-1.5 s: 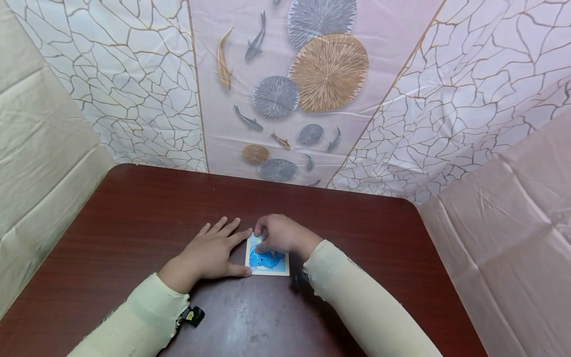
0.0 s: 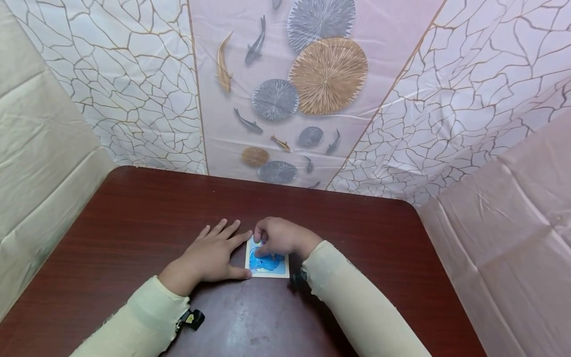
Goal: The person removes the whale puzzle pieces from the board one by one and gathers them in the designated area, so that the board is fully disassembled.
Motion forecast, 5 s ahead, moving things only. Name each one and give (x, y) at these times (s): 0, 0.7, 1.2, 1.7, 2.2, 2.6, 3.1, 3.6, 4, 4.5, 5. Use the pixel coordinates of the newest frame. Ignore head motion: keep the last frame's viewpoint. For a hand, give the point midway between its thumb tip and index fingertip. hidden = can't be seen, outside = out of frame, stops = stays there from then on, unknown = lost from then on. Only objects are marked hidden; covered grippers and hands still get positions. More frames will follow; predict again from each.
pale blue corner puzzle piece: (254, 244) (254, 244) (254, 244) (254, 244) (254, 244) (254, 244) (255, 241) (254, 243) (256, 241) (281, 235) (305, 224)
right hand: (263, 247) (260, 248) (261, 244) (261, 244) (261, 244) (259, 244) (261, 243) (257, 243) (260, 240) (285, 231) (312, 219)

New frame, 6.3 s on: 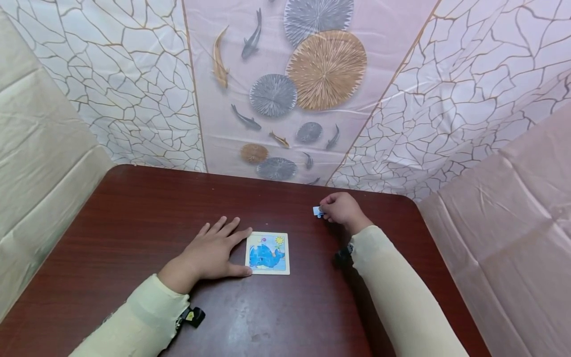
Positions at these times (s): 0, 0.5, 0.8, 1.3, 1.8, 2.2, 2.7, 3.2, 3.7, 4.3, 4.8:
right hand: (326, 207) (326, 207) (316, 205) (285, 224) (277, 235) (269, 238) (267, 240) (267, 241) (266, 241) (267, 241) (274, 235)

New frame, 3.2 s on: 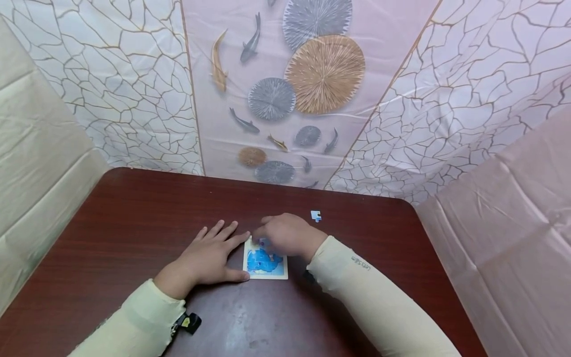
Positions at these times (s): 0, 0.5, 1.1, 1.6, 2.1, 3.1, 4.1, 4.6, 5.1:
puzzle piece with pink ball: (263, 243) (263, 244) (264, 246) (269, 240) (287, 232) (329, 211) (332, 214) stops
right hand: (265, 245) (264, 244) (265, 245) (272, 239) (291, 228) (337, 205) (342, 210) (341, 210) (334, 206)

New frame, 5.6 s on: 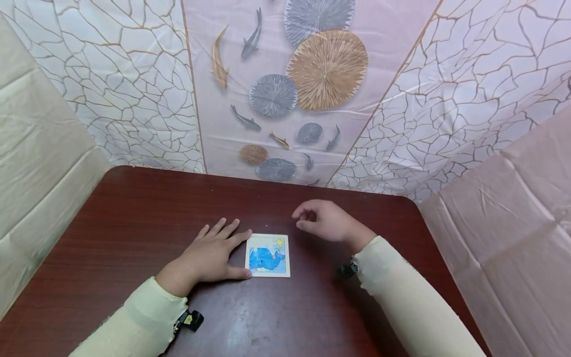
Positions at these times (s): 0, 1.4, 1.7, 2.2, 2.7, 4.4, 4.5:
puzzle piece with yellow sun: (279, 243) (279, 243) (279, 243) (278, 242) (282, 241) (312, 217) (318, 215)
right hand: (302, 220) (282, 245) (282, 245) (282, 245) (282, 245) (319, 213) (325, 210)

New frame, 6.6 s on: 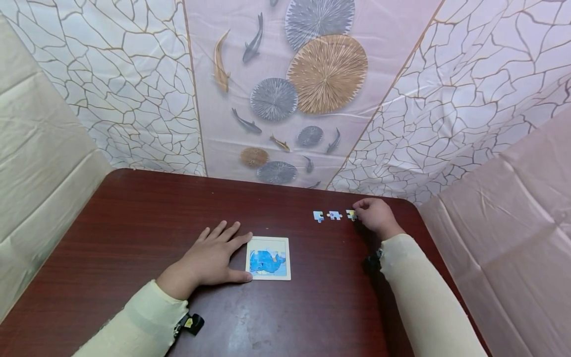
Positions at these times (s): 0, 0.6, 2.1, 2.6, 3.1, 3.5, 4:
right hand: (359, 208) (335, 196) (261, 253) (262, 253) (262, 255) stops

